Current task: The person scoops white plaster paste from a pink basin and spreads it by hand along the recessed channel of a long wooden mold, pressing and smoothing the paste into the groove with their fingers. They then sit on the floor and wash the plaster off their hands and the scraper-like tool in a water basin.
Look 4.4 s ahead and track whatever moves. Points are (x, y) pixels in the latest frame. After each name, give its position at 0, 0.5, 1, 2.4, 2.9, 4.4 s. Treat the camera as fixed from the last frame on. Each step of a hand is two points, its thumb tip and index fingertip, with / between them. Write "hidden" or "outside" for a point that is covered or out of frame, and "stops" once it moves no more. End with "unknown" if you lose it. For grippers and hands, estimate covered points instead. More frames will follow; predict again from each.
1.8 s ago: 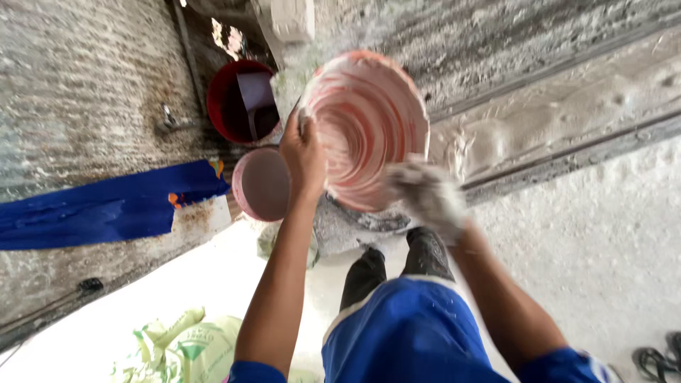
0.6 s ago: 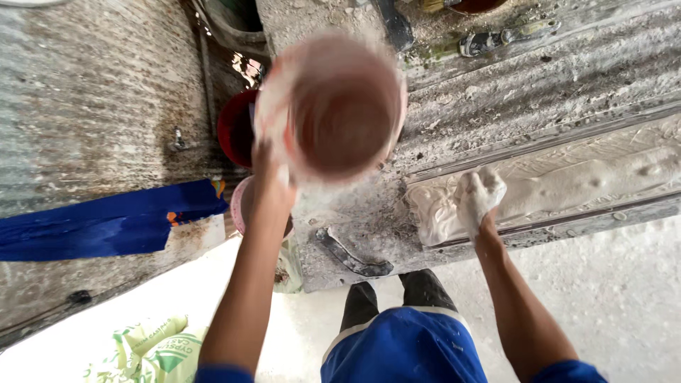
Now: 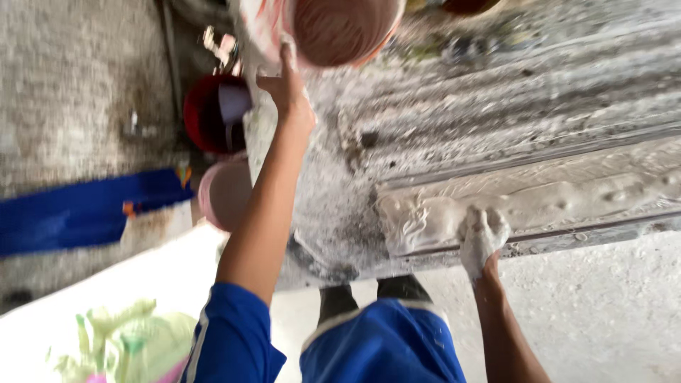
pink plaster-coated basin: (325, 26) (357, 30) hidden hidden hidden hidden
curved dark scraper: (317, 265) (317, 265) (317, 265) (358, 190) (358, 187) (588, 145)
left hand: (287, 44)/(260, 67) (339, 258)/(321, 268) (340, 241)/(329, 258) (361, 221)/(346, 220) (357, 222)/(342, 223) (548, 182)/(528, 185)
right hand: (472, 208)/(479, 223) (284, 232)/(269, 205) (332, 210)/(326, 207) (365, 131)/(340, 131) (352, 128)/(355, 132) (547, 97)/(540, 98)

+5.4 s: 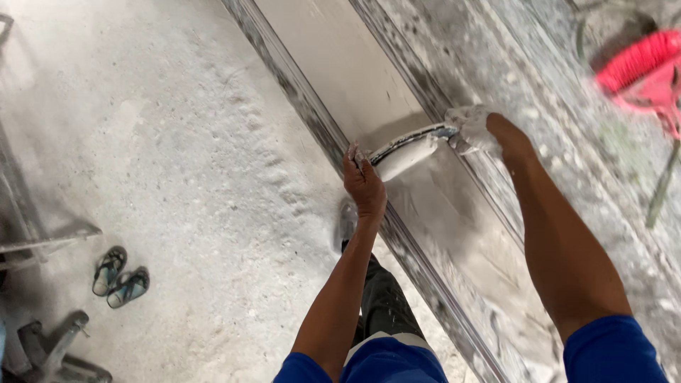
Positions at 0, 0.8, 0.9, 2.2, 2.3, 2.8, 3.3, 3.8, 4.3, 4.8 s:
curved dark scraper: (409, 139) (545, 335) (550, 346) outside outside outside outside (515, 261) (310, 14) outside
left hand: (362, 149)/(350, 129) (497, 349)/(486, 327) (511, 371)/(500, 352) outside outside outside outside (462, 326)/(468, 310) (273, 89)/(281, 76) outside
right hand: (450, 124)/(445, 117) (640, 334)/(583, 290) (608, 335)/(582, 296) outside outside outside (640, 360)/(620, 344) (556, 364)/(592, 369) (330, 38)/outside (375, 116)/(407, 67)

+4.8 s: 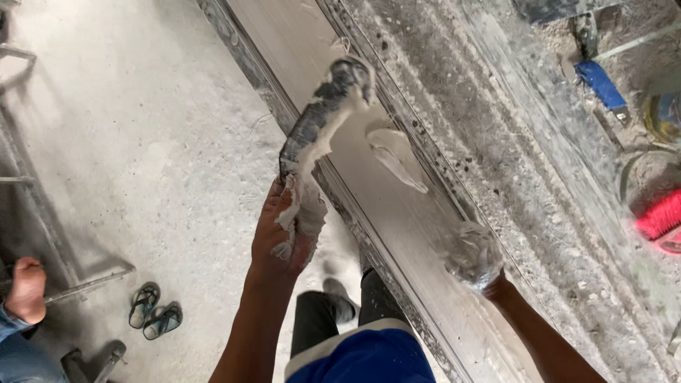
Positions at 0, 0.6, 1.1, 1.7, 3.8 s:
curved dark scraper: (319, 117) outside outside outside outside
left hand: (288, 183)/(298, 170) (185, 8)/outside outside outside outside
right hand: (436, 256)/(476, 236) (308, 30)/outside (320, 27)/outside outside outside

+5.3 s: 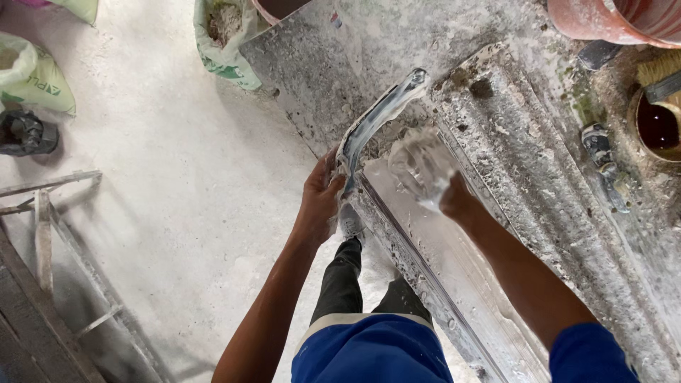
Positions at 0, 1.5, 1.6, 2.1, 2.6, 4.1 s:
curved dark scraper: (376, 117) (396, 143) (395, 144) (421, 178) (399, 155) (520, 335)
left hand: (343, 177)/(341, 149) (357, 189)/(359, 162) (357, 189)/(359, 163) (378, 211)/(381, 190) (360, 194)/(360, 170) (484, 359)/(486, 348)
right hand: (400, 179)/(402, 161) (450, 101)/(434, 100) (449, 101)/(432, 100) (474, 141)/(454, 137) (447, 111)/(431, 107) (562, 308)/(547, 287)

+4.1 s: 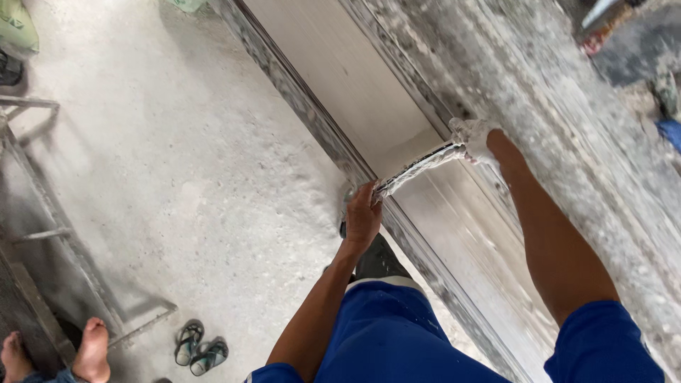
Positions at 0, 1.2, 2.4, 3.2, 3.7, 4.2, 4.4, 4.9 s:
curved dark scraper: (417, 167) outside outside outside outside outside outside (394, 302)
left hand: (379, 194)/(377, 176) outside outside outside outside outside outside (397, 381)/(396, 360)
right hand: (458, 131)/(448, 121) outside/(614, 356) outside outside outside outside outside (560, 258)/(545, 263)

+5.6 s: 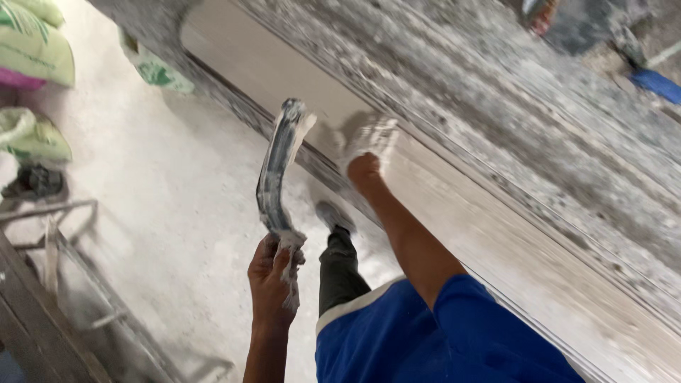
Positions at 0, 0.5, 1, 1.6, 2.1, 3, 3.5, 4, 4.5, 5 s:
curved dark scraper: (277, 165) (259, 79) outside (210, 69) (102, 4) (207, 21) (244, 48) (273, 68) (260, 58) (320, 104)
left hand: (286, 246)/(288, 231) (248, 136)/(256, 125) (228, 76)/(226, 55) (195, 139)/(200, 123) (106, 79)/(108, 62) (190, 72)/(185, 60) (224, 91)/(215, 74) (248, 107)/(244, 91) (232, 95)/(224, 79) (285, 136)/(279, 120)
right hand: (343, 142)/(368, 126) (302, 53)/(305, 55) (279, 104)/(269, 102) (347, 128)/(380, 115) (217, 52)/(224, 54) outside outside/(275, 8) (303, 18)/(302, 29) (315, 30)/(320, 33) (384, 69)/(387, 73)

